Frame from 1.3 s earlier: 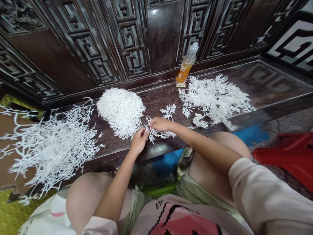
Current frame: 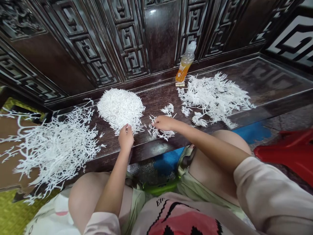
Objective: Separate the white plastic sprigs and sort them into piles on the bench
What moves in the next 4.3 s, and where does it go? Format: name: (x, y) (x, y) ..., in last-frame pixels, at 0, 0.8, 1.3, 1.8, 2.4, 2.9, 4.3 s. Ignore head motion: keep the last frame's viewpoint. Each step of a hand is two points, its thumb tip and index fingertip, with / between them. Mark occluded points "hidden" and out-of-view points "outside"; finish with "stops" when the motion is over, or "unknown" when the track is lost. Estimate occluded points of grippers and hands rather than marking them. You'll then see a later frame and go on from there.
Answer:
left hand: (130, 126)/(129, 125) (132, 126)/(133, 125) (148, 132)/(147, 138) (138, 130)/(139, 131) (146, 132)/(146, 138) (135, 129)/(136, 129) (148, 129)/(148, 138)
right hand: (151, 124)/(157, 129) (150, 125)/(155, 131) (152, 124)/(156, 127) (151, 127)/(155, 128) (147, 128)/(152, 132) (154, 117)/(159, 122) (145, 121)/(148, 126)

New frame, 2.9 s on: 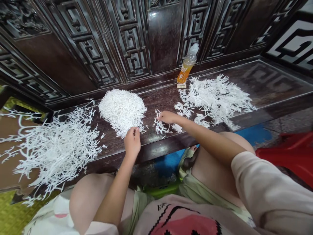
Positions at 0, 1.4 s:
white plastic branched sprig: (167, 123) (161, 127)
left hand: (138, 130)/(139, 130) (151, 130)/(151, 139)
right hand: (156, 118)/(161, 123) (148, 121)/(150, 127)

